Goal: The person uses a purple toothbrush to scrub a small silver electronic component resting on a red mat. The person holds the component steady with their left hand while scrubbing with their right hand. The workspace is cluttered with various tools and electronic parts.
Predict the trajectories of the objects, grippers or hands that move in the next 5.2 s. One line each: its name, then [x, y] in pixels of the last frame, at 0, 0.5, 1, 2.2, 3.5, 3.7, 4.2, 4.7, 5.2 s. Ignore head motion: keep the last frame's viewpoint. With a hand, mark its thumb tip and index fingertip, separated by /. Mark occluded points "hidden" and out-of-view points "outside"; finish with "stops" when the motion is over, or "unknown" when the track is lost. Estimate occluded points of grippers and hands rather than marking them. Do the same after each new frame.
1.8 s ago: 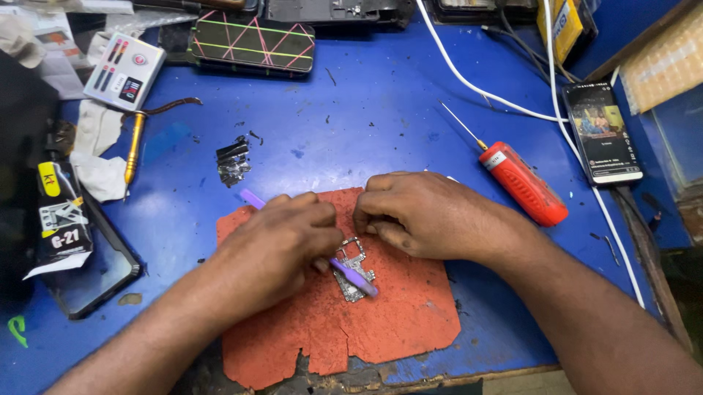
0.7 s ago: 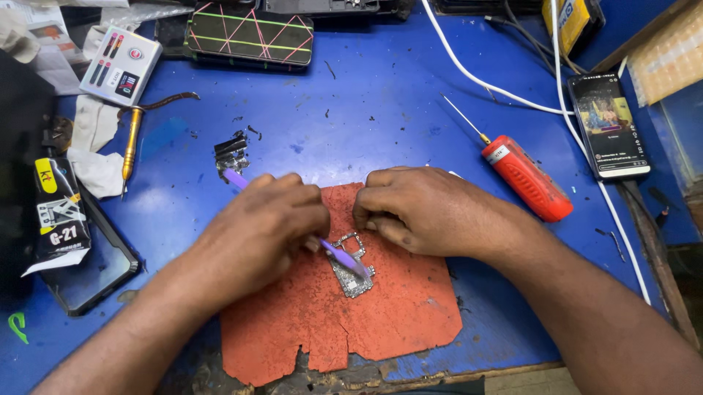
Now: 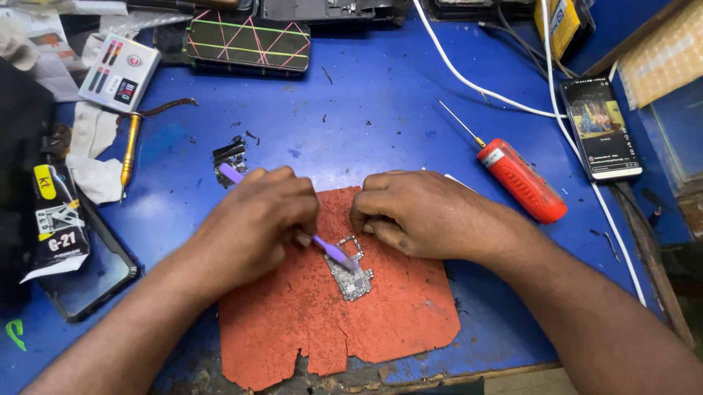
purple toothbrush: [290, 219] [292, 220] [310, 238] [314, 236] [303, 233] [316, 251] [292, 223] [309, 247] [286, 224]
left hand: [296, 238]/[302, 239] [306, 241]/[307, 239] [303, 245]/[312, 245] [303, 244]/[321, 239] [315, 256]/[324, 249] [312, 257]/[322, 256] [302, 246]/[306, 239] [310, 256]/[316, 255] [306, 246]/[308, 240]

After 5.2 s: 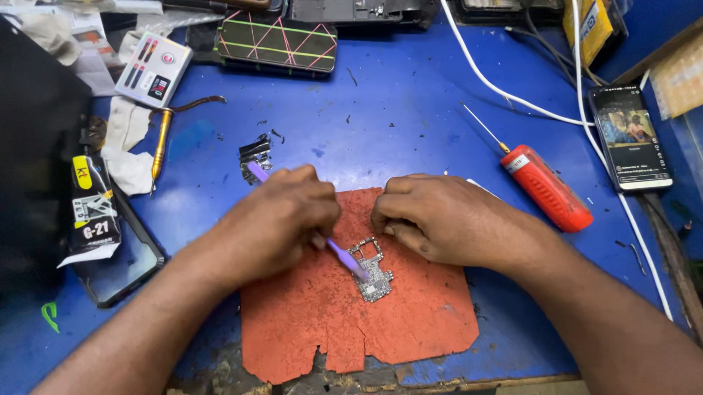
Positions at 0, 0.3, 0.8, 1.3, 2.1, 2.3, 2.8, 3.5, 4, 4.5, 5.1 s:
purple toothbrush: [309, 223] [309, 224] [328, 246] [317, 225] [327, 236] [315, 222] [322, 227] [313, 214] [331, 237] [314, 218] [326, 228]
left hand: [327, 246]/[330, 240] [317, 249]/[318, 247] [326, 263]/[333, 259] [328, 249]/[330, 246] [322, 251]/[339, 243] [324, 241]/[334, 237] [320, 247]/[339, 240] [323, 235]/[334, 231] [331, 248]/[346, 245] [327, 242]/[335, 236] [331, 254]/[352, 244]

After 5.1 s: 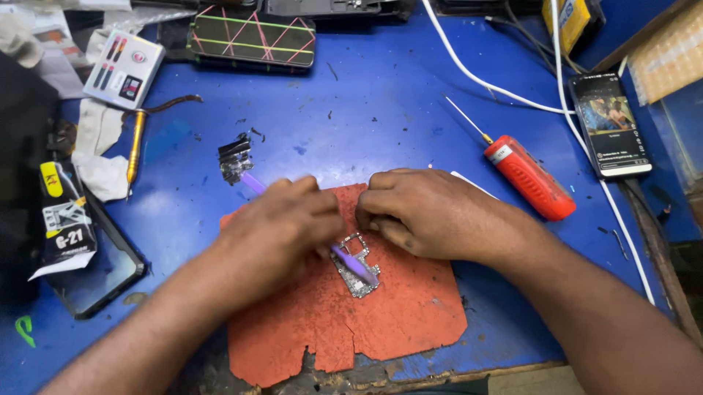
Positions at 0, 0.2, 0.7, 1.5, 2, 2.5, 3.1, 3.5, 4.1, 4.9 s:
purple toothbrush: [310, 230] [322, 245] [304, 224] [312, 230] [308, 232] [298, 224] [313, 244] [302, 236] [319, 248] [299, 223]
left hand: [316, 256]/[337, 245] [321, 255]/[345, 250] [315, 251]/[324, 246] [305, 248]/[319, 240] [308, 250]/[322, 245] [313, 248]/[318, 242] [312, 257]/[328, 251] [310, 264]/[317, 256] [317, 260]/[328, 255] [315, 240]/[324, 238]

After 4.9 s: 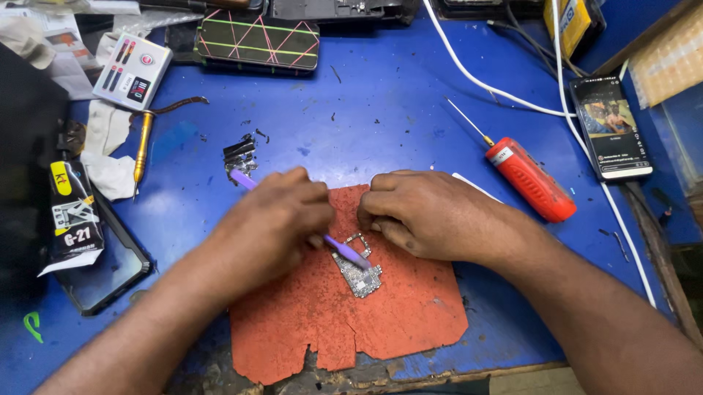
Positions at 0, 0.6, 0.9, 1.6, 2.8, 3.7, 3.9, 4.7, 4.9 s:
purple toothbrush: [301, 219] [299, 220] [339, 271] [322, 234] [394, 182] [377, 213] [380, 199] [388, 193] [376, 212]
small silver circuit board: [358, 268] [357, 268] [363, 265] [364, 266] [364, 266] [341, 239] [341, 239] [346, 234] [350, 235]
left hand: [317, 237]/[326, 235] [319, 243]/[325, 233] [333, 290]/[337, 283] [344, 247]/[319, 226] [331, 202]/[334, 190] [330, 295]/[344, 215] [331, 295]/[344, 217] [335, 292]/[348, 215] [342, 291]/[353, 215]
right hand: [378, 231]/[371, 225] [379, 232]/[372, 226] [380, 231]/[373, 222] [349, 266]/[348, 251] [403, 185]/[410, 167] [388, 211]/[387, 207] [387, 205]/[388, 202] [395, 205]/[392, 202] [394, 208]/[395, 201]

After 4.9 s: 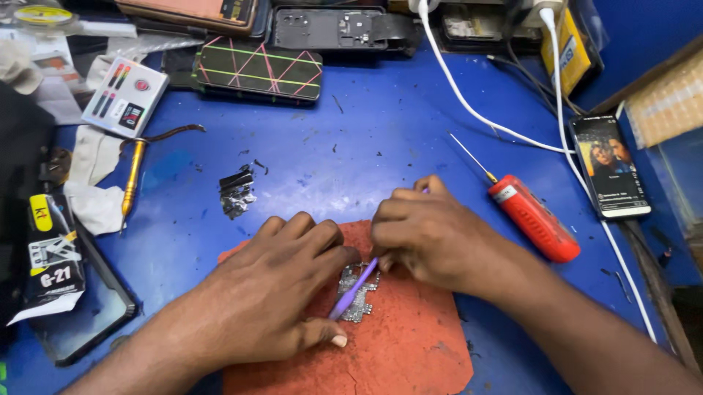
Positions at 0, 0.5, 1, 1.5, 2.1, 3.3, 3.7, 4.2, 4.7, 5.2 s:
purple toothbrush: [380, 256] [403, 228] [385, 249] [385, 244] [399, 228] [397, 237] [399, 233] [380, 254] [385, 237] [387, 234]
left hand: [345, 348]/[358, 263] [356, 345]/[357, 259] [349, 341]/[355, 259] [338, 319]/[356, 259] [316, 288]/[351, 267] [313, 288]/[350, 265] [313, 289]/[348, 266] [321, 286]/[352, 263] [310, 284]/[352, 262] [299, 288]/[350, 260]
right hand: [399, 252]/[402, 246] [397, 241]/[401, 243] [394, 248]/[399, 246] [392, 240]/[395, 240] [398, 240]/[399, 239] [393, 252]/[398, 249] [398, 244]/[403, 240] [390, 250]/[391, 249] [391, 240]/[388, 239] [392, 239]/[394, 244]

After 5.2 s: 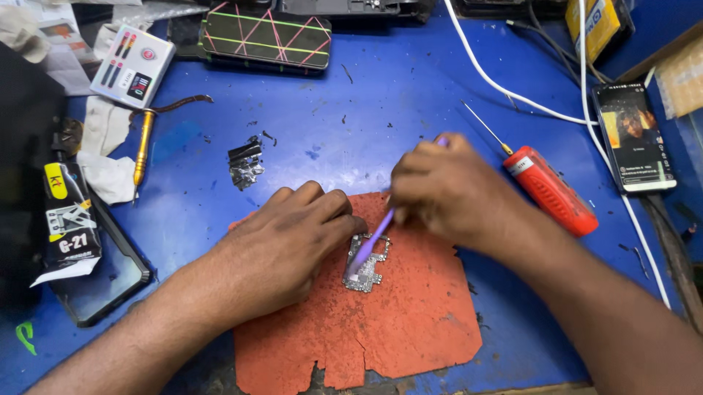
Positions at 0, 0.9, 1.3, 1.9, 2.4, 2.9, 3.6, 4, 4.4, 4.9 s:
purple toothbrush: [395, 208] [392, 223] [406, 204] [394, 221] [406, 202] [386, 224] [387, 226] [392, 221] [404, 204] [398, 213]

